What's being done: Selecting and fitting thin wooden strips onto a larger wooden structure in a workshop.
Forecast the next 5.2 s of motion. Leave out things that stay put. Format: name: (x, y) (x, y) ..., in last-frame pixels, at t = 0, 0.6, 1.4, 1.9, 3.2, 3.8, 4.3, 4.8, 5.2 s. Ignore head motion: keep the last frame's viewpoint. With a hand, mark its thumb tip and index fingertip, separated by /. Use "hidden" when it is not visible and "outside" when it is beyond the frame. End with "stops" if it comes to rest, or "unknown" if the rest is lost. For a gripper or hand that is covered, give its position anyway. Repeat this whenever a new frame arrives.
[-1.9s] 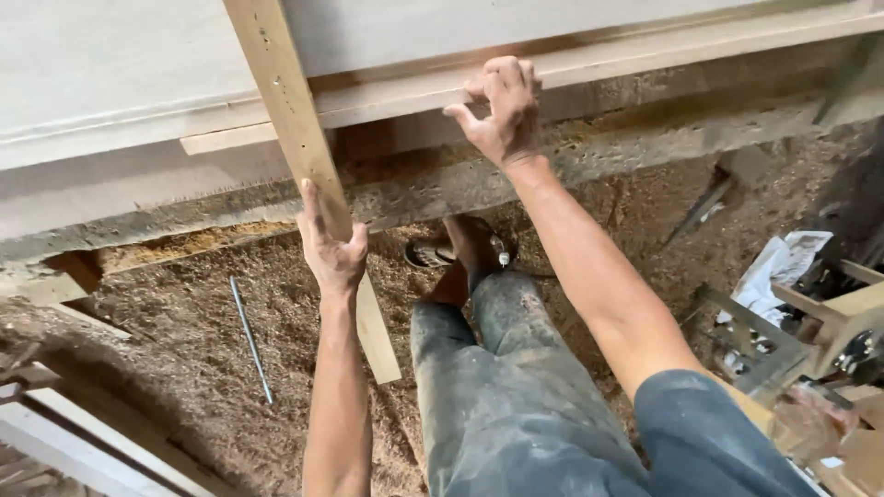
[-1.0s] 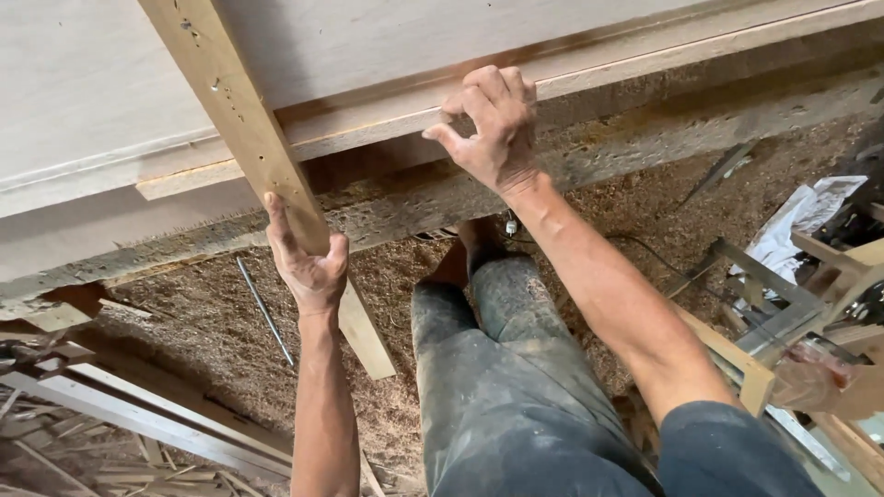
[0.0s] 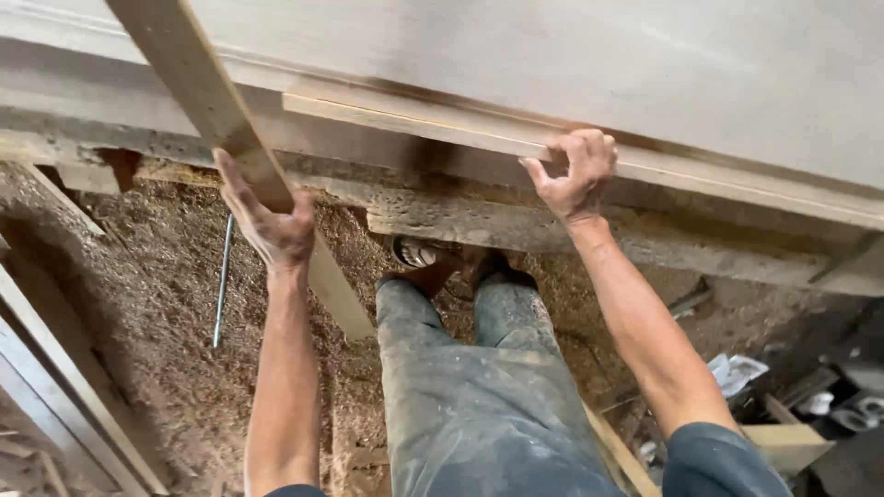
flat wooden slat with rounded end and nails: (249, 163) (198, 154) (166, 128) stops
long thin wooden strip: (594, 160) (536, 181) (366, 342) outside outside outside outside outside outside
left hand: (295, 188)/(223, 157) (120, 125)/(86, 106) outside/(0, 344) outside outside outside outside outside outside
right hand: (522, 158)/(548, 150) (493, 169)/(514, 166) (531, 348)/(542, 322) unknown

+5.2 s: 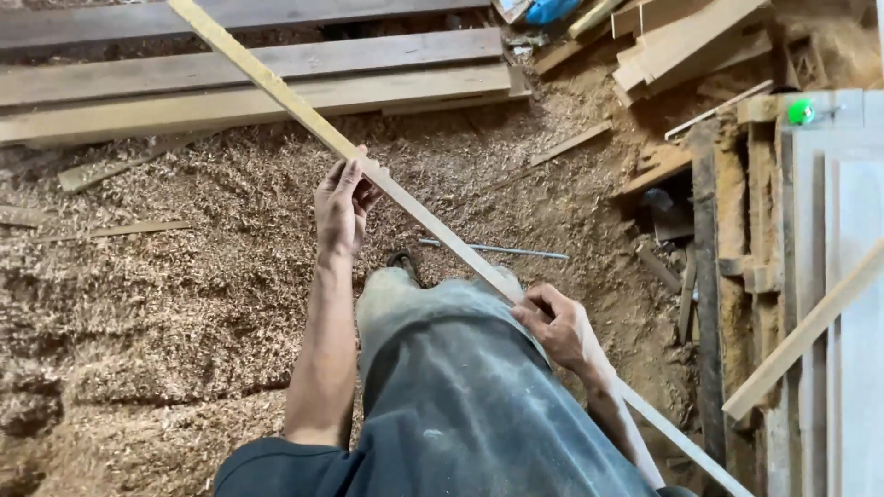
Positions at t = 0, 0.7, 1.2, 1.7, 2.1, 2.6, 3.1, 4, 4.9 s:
long thin wooden strip: (477, 262) (532, 283) (607, 292) (634, 299) (624, 304) (637, 306) (629, 321) (585, 275) (384, 126)
left hand: (354, 162)/(359, 153) (468, 176)/(470, 155) (587, 196)/(568, 179) (569, 213)/(554, 195) (549, 220)/(536, 205) (588, 218)/(571, 206) (509, 213)/(490, 200) (490, 242)/(485, 238) (265, 149)/(264, 154)
right hand: (516, 310)/(522, 302) (567, 332)/(571, 324) (651, 343)/(633, 351) (681, 353)/(681, 317) (671, 356)/(673, 327) (671, 345)/(667, 322) (663, 351)/(656, 351) (657, 307)/(647, 308) (396, 113)/(405, 117)

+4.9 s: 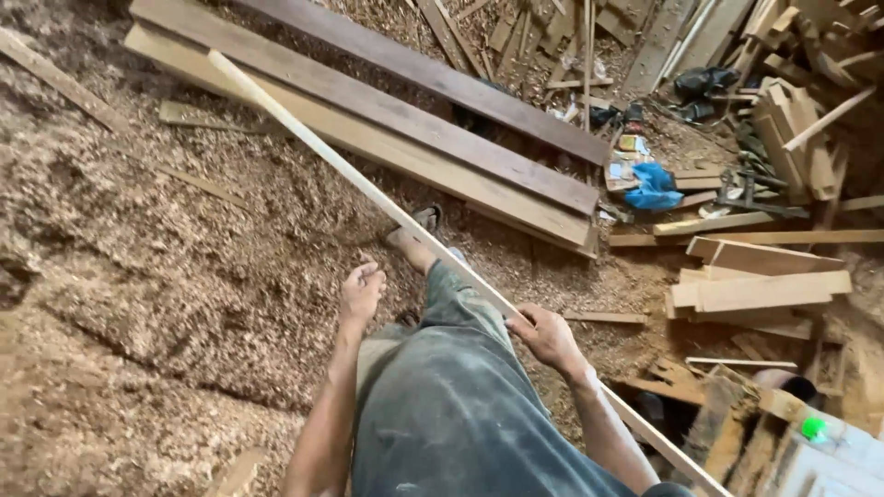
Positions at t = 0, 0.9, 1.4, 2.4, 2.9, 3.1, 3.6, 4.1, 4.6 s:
long thin wooden strip: (483, 290) (495, 83) (523, 19) (590, 47) stops
short wooden strip with broken tip: hidden outside outside outside (534, 90) (534, 181) (521, 336) (615, 475) outside
left hand: (382, 275)/(375, 268) (360, 22)/(355, 32) outside outside (586, 76)/(586, 78) (613, 176)/(606, 176) (655, 339)/(698, 357) outside outside
right hand: (509, 316)/(511, 314) (502, 114)/(506, 131) outside/(528, 1) outside/(492, 4) (537, 97)/(531, 102) (529, 196)/(526, 203) (555, 386)/(558, 394) outside outside

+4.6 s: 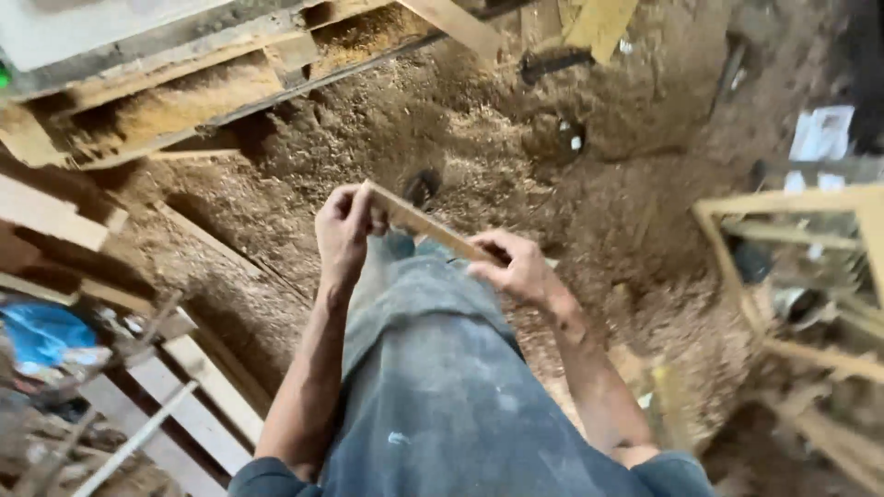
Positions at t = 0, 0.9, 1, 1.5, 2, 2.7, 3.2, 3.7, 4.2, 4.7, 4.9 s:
flat wooden slat with rounded end and nails: (442, 14) outside outside outside outside outside outside outside outside outside outside
short wooden strip with broken tip: (435, 231) outside outside outside outside outside outside outside outside outside outside
left hand: (369, 190)/(370, 193) outside outside outside outside outside outside outside outside outside (369, 16)/(318, 15)
right hand: (468, 267)/(470, 238) outside outside outside outside outside outside outside outside outside outside

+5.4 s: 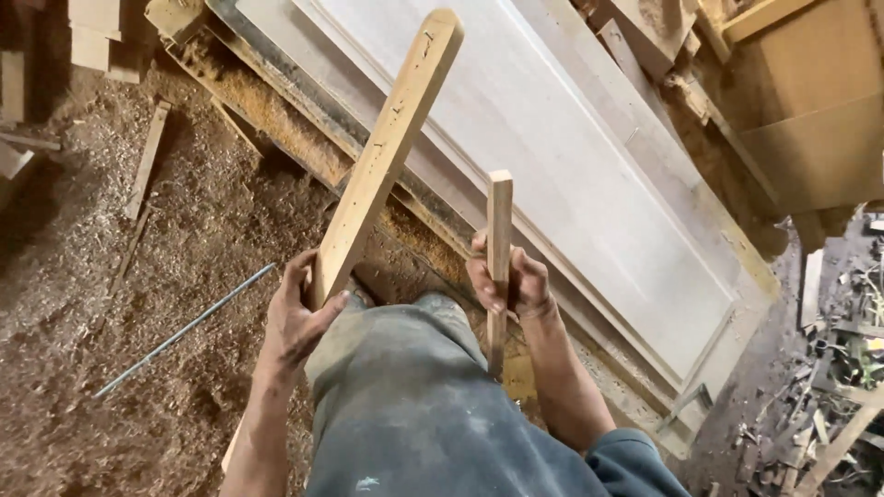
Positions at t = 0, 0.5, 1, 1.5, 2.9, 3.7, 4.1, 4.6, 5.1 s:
flat wooden slat with rounded end and nails: (341, 246) (347, 235) (329, 235) (341, 223) (352, 235) (361, 232) (336, 244) (227, 322) (55, 372)
short wooden strip with broken tip: (499, 273) (508, 253) (498, 248) (486, 271) (478, 238) (512, 252) (496, 227) (364, 230) (62, 252)
left hand: (347, 297)/(316, 253) (347, 295)/(313, 246) (333, 291)/(300, 250) (345, 286)/(304, 234) (343, 287)/(312, 232) (346, 284)/(317, 232) (339, 295)/(302, 240) (262, 312)/(228, 286) (109, 364)/(60, 375)
right hand: (509, 253)/(473, 244) (526, 208)/(494, 213) (499, 198)/(494, 181) (478, 217)/(459, 201) (471, 254)/(482, 222) (515, 225)/(512, 208) (488, 231)/(504, 199) (364, 239)/(364, 219) (107, 217)/(101, 224)

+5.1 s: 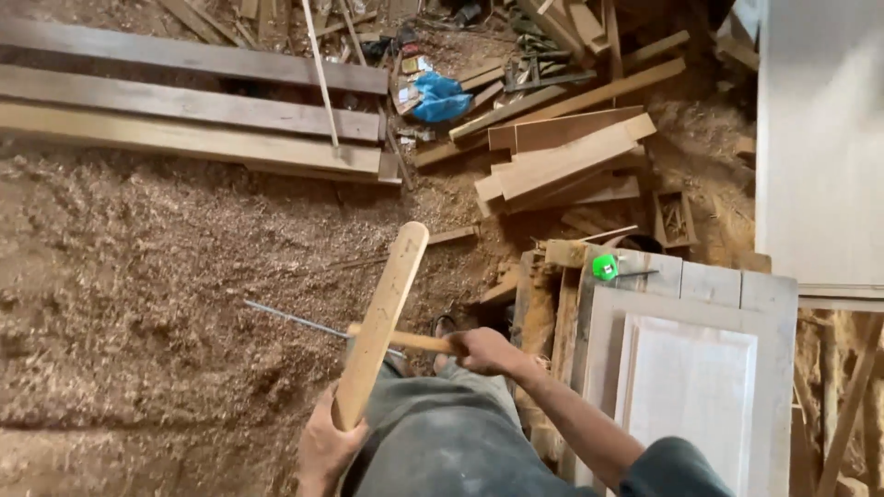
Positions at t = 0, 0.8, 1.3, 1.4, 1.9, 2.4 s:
flat wooden slat with rounded end and nails: (351, 400) outside outside outside outside outside
short wooden strip with broken tip: (421, 342) outside outside outside outside outside
left hand: (366, 421)/(339, 390) outside outside outside outside outside
right hand: (463, 361)/(449, 349) outside outside outside outside outside

